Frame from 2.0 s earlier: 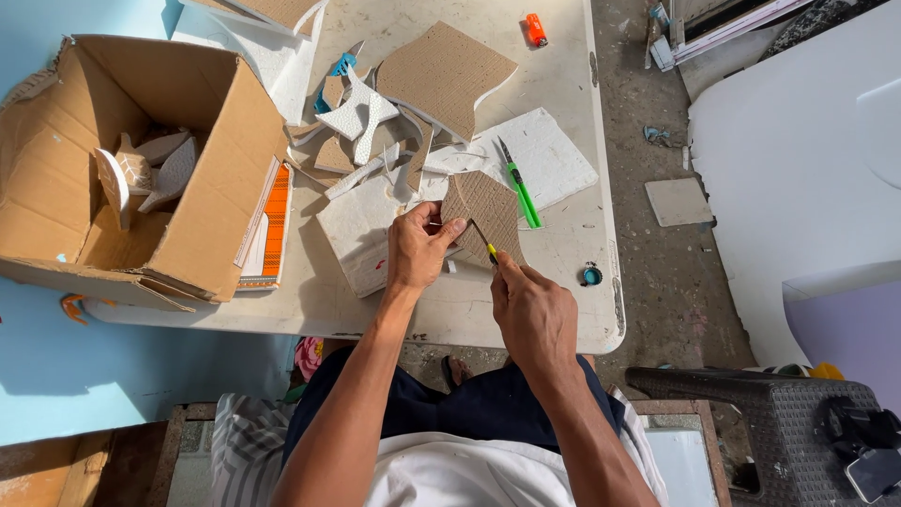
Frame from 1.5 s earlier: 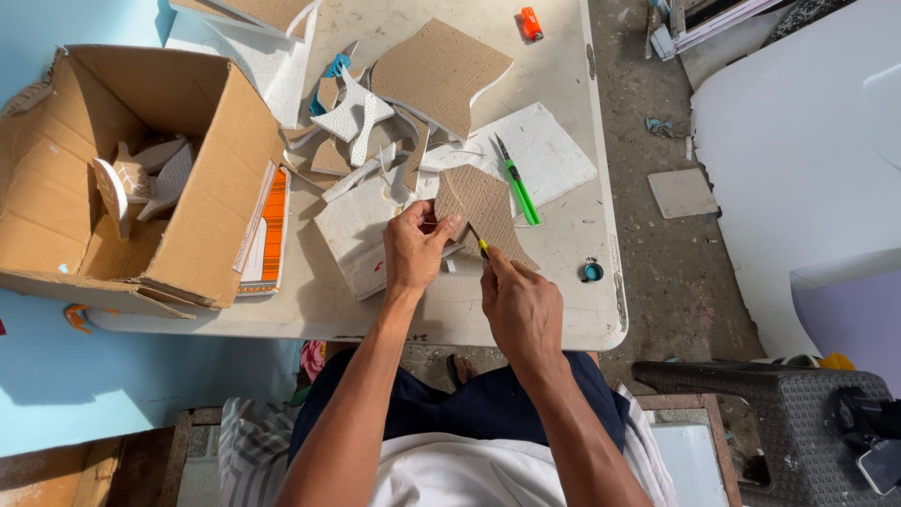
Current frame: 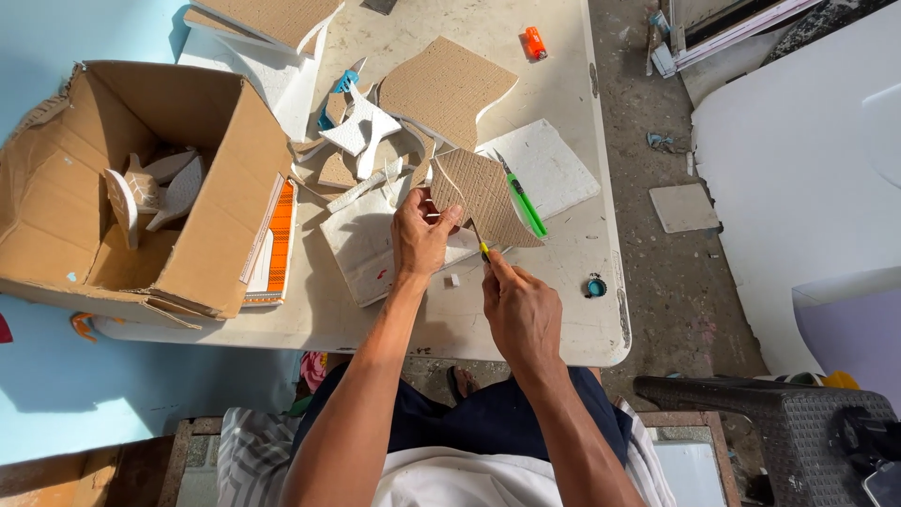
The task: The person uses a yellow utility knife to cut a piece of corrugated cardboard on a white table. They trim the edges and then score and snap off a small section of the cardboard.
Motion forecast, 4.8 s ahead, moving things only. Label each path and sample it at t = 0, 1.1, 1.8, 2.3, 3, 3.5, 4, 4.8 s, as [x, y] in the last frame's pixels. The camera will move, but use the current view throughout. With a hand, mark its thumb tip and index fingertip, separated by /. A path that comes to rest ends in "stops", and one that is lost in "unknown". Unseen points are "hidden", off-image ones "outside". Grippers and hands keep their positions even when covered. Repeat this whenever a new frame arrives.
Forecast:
yellow utility knife: [484, 251] [543, 174] [593, 224] [555, 194] [529, 190] [526, 193] [524, 196] [512, 205]
curved corrugated cardboard piece: [480, 194] [503, 216] [524, 216] [502, 212] [500, 211] [499, 212] [496, 212] [496, 197]
left hand: [460, 204]/[444, 196] [475, 209]/[475, 181] [527, 197]/[519, 193] [498, 194]/[489, 185] stops
right hand: [494, 270]/[487, 255] [517, 187]/[518, 183] [598, 224]/[580, 216] [550, 189]/[539, 185] [530, 194]/[524, 189] [524, 191]/[525, 196] [519, 193]/[523, 197] [512, 209]/[513, 214]

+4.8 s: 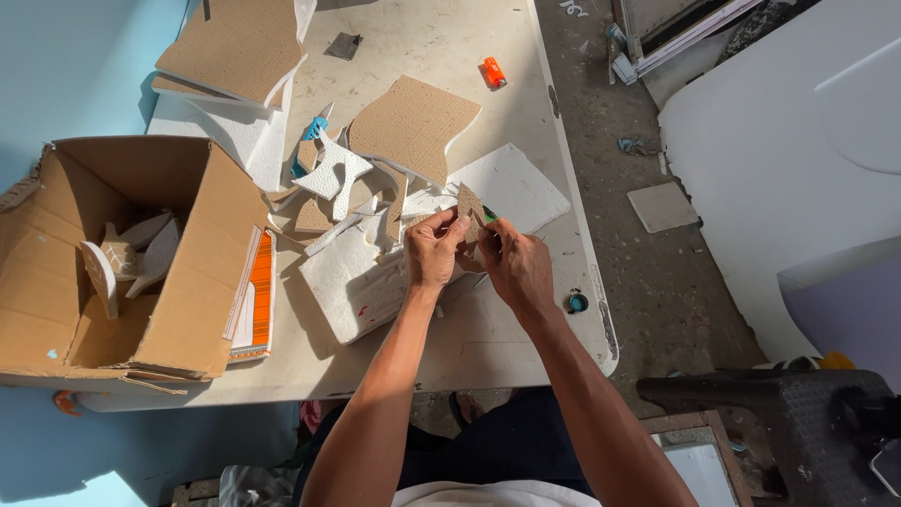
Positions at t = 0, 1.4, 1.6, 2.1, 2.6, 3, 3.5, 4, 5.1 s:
yellow utility knife: [486, 232] [473, 220] [472, 218] [455, 214] [451, 212] [450, 213] [453, 214] [460, 226] [468, 238]
curved corrugated cardboard piece: [470, 225] [457, 229] [461, 231] [456, 214] [456, 211] [455, 210] [457, 212] [458, 216] [460, 219]
left hand: [471, 218]/[462, 213] [457, 210]/[450, 213] [458, 212]/[455, 209] [456, 212]/[449, 190] [454, 217]/[447, 193] [457, 215]/[450, 188] [454, 219]/[446, 193] [453, 222]/[448, 202] [454, 218]/[448, 192]
right hand: [486, 237]/[488, 241] [471, 225]/[474, 219] [471, 226]/[472, 221] [461, 227]/[463, 224] [463, 228]/[467, 234] [460, 229]/[467, 239] [466, 230]/[470, 240] [472, 239]/[474, 247] [476, 256]/[477, 259]

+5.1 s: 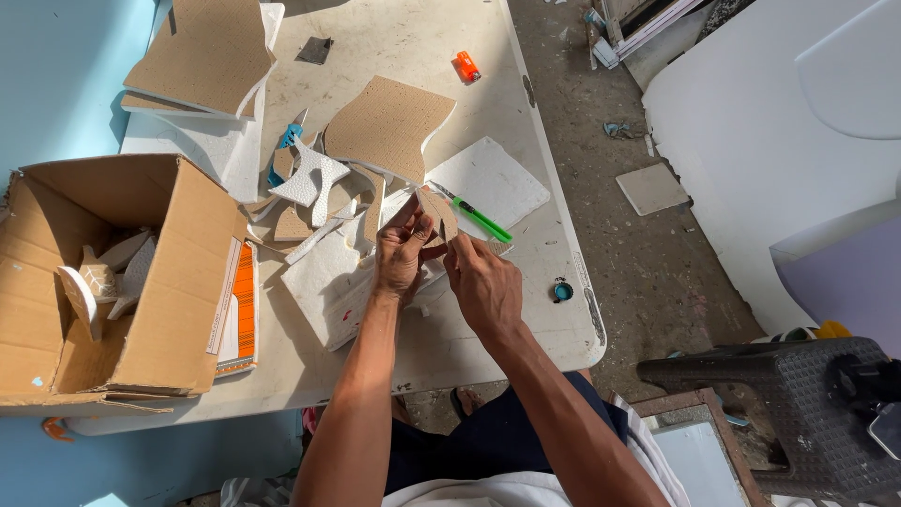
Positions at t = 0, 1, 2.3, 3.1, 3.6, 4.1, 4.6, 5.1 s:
yellow utility knife: [445, 235] [477, 253] [482, 243] [485, 235] [490, 232] [458, 242] [434, 258] [434, 259]
curved corrugated cardboard piece: [438, 217] [445, 232] [451, 241] [450, 236] [446, 244] [424, 237] stops
left hand: [432, 216]/[424, 191] [426, 213]/[422, 191] [453, 225]/[448, 199] [438, 210]/[449, 199] [428, 238]/[428, 220] [403, 224]/[405, 225] [393, 223]/[394, 224] [394, 224]/[395, 228]
right hand: [454, 252]/[455, 256] [487, 267]/[480, 268] [443, 207]/[445, 207] [458, 235]/[467, 230] [462, 213]/[463, 208] [464, 242]/[452, 247] [443, 267]/[438, 266] [442, 264]/[437, 267]

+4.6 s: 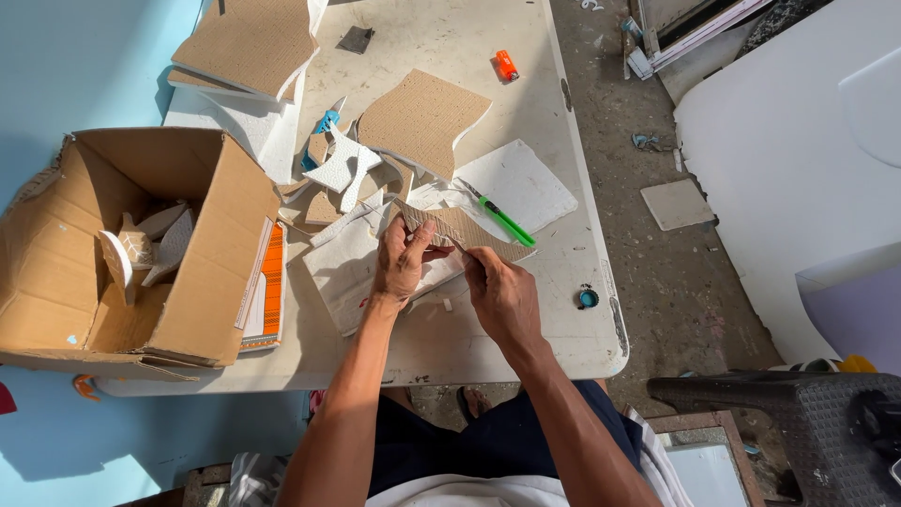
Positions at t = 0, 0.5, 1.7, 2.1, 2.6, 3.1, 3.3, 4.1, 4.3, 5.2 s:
yellow utility knife: [463, 252] [463, 253] [468, 248] [459, 250] [454, 249] [470, 247] [486, 244] [465, 274] stops
curved corrugated cardboard piece: [456, 230] [456, 229] [457, 231] [459, 231] [459, 230] [458, 231] [454, 233] [470, 241] stops
left hand: [424, 214]/[424, 215] [425, 216]/[424, 219] [415, 213]/[413, 216] [410, 220]/[406, 224] [422, 221]/[412, 224] [420, 218]/[419, 218] [423, 216]/[419, 203] [458, 233]/[454, 213] stops
right hand: [472, 262]/[466, 261] [471, 259]/[466, 261] [475, 263]/[471, 255] [461, 276]/[457, 262] [456, 272]/[454, 264] [476, 269]/[472, 262] [485, 254]/[477, 244] [469, 282]/[464, 283] stops

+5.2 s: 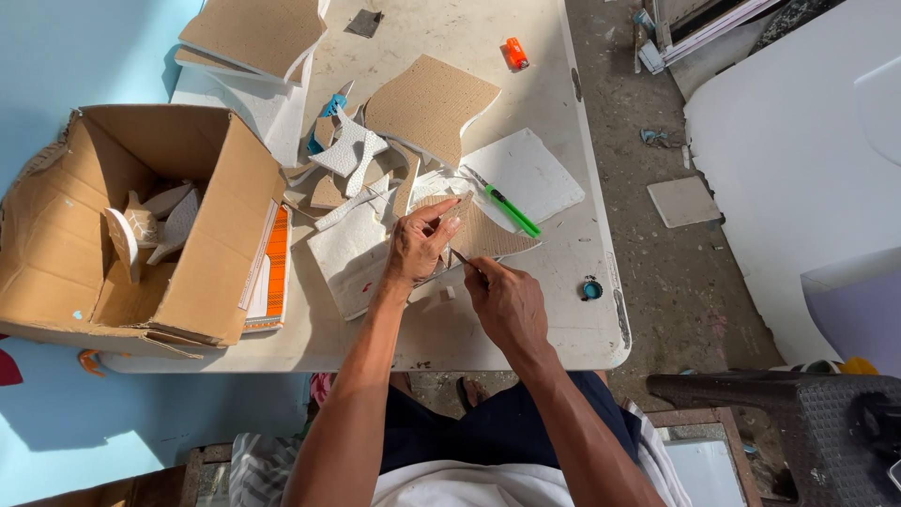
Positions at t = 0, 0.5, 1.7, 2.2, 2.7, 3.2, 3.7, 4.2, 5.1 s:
yellow utility knife: [469, 265] [477, 265] [469, 259] [474, 250] [498, 238] [489, 246] [476, 258] stops
left hand: [462, 221]/[459, 202] [453, 217]/[450, 199] [448, 218]/[444, 200] [447, 215]/[441, 196] [445, 222]/[439, 192] [448, 220]/[445, 197] stops
right hand: [476, 270]/[469, 275] [484, 271]/[474, 261] [476, 277]/[467, 259] [449, 247]/[458, 240] [484, 237]/[483, 236] [482, 250]/[479, 240] [472, 252]/[464, 262] [469, 255]/[463, 264] [466, 247]/[461, 251]

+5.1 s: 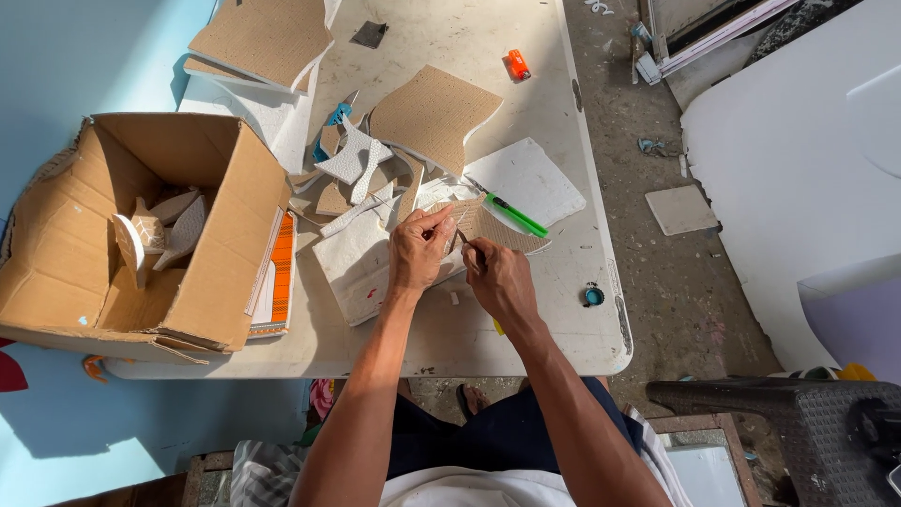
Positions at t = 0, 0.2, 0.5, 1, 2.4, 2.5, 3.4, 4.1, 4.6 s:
yellow utility knife: [477, 261] [483, 263] [467, 245] [460, 244] [460, 244] [459, 245] [462, 244] [483, 230] [490, 235]
curved corrugated cardboard piece: [483, 228] [483, 228] [481, 225] [480, 226] [481, 228] [480, 228] [482, 227] [468, 215] [463, 213]
left hand: [452, 223]/[450, 207] [449, 220]/[446, 206] [443, 217]/[437, 205] [443, 217]/[438, 205] [442, 218]/[439, 206] [441, 217]/[439, 206] [444, 220]/[440, 208] [438, 221]/[440, 203] [434, 226]/[436, 199]
right hand: [469, 251]/[464, 256] [476, 260]/[471, 262] [468, 250]/[470, 258] [461, 255]/[467, 260] [462, 258]/[465, 262] [464, 258]/[465, 263] [467, 256]/[468, 261] [459, 224]/[459, 231] [471, 231]/[467, 227]

